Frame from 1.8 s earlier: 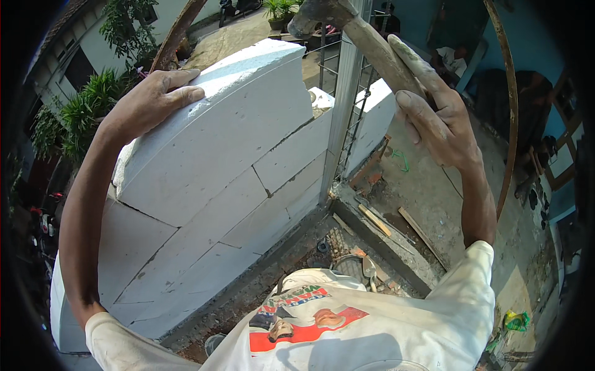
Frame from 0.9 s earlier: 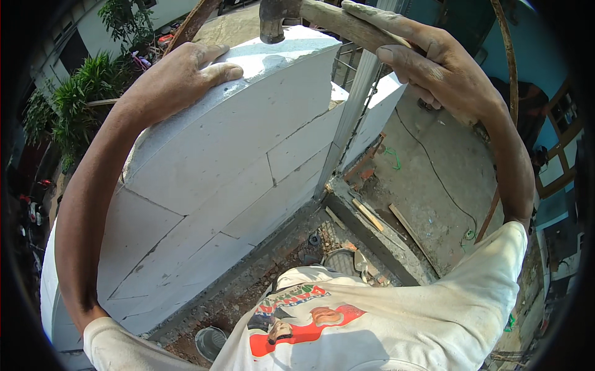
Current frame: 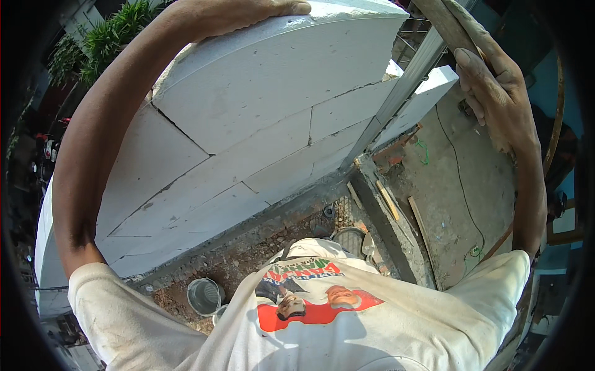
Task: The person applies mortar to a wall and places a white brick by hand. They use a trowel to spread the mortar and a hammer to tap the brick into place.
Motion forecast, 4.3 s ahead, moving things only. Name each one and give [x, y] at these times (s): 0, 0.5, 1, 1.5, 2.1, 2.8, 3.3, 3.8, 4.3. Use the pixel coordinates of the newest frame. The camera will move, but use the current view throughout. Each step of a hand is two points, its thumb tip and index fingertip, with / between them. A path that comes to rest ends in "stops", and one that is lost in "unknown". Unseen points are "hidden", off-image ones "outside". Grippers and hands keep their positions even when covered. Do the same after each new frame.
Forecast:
claw hammer with wooden handle: [443, 20] [402, 13] [420, 99] [384, 160] [353, 170] [278, 166] [282, 162] outside outside
left hand: [291, 15]/[285, 6] [294, 15]/outside [286, 18]/[266, 2] [289, 18]/outside [177, 139]/[162, 47] [180, 124]/[177, 42] [171, 126]/[170, 42] [166, 125]/[164, 41] [165, 134]/[162, 45]
right hand: [454, 56]/[448, 26] [432, 56]/[425, 32] [411, 126]/[419, 111] [370, 170]/[371, 169] [338, 187]/[340, 179] [285, 176]/[282, 161] [293, 172]/[289, 156] [356, 4]/outside outside/[317, 6]

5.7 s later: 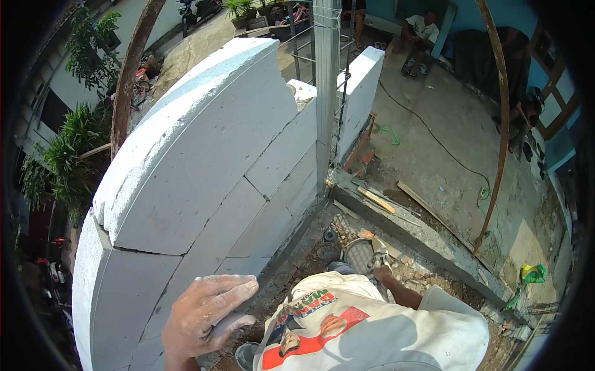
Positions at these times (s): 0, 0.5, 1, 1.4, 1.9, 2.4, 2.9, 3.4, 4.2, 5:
claw hammer with wooden handle: [380, 260] [378, 262] [375, 265] [370, 254] [363, 238] [354, 219] [353, 114] [85, 197] [69, 179] [102, 127]
left hand: [259, 317]/[247, 284] [284, 324]/[283, 326] [290, 321]/[290, 320] [278, 283]/[279, 278] [205, 280]/[190, 253] [286, 265]/[280, 265] [258, 241]/[259, 234] [114, 273]/[81, 289] [114, 258]/[94, 272] [116, 264]/[102, 268]
right hand: [372, 270]/[374, 272] [368, 277]/[372, 272] [377, 282]/[382, 277] [365, 284]/[372, 282] [348, 276]/[354, 282] [349, 219]/[356, 211] [351, 125]/[342, 117] [90, 223]/[84, 190] [48, 206]/[64, 196] [61, 155]/[84, 151]

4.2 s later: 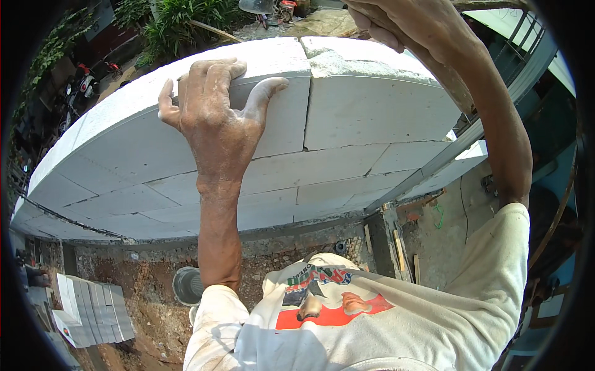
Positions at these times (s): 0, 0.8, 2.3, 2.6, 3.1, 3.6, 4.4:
claw hammer with wooden handle: [358, 9] [409, 27] [458, 157] [471, 156] [470, 167] stops
small white brick chip: hidden [290, 78] [350, 212] [385, 199] [425, 184] [423, 187] hidden
left hand: [278, 86]/[247, 71] [277, 90]/[273, 77] [348, 213]/[348, 209] [378, 198]/[378, 191] [412, 187]/[419, 178] [412, 191]/[422, 180] [404, 69]/[380, 38]
right hand: outside/[335, 6] [400, 3]/[389, 18] [460, 163]/[460, 156] [462, 161]/[465, 153] [445, 188]/[459, 169] [425, 192]/[427, 180] [425, 54]/[422, 52]

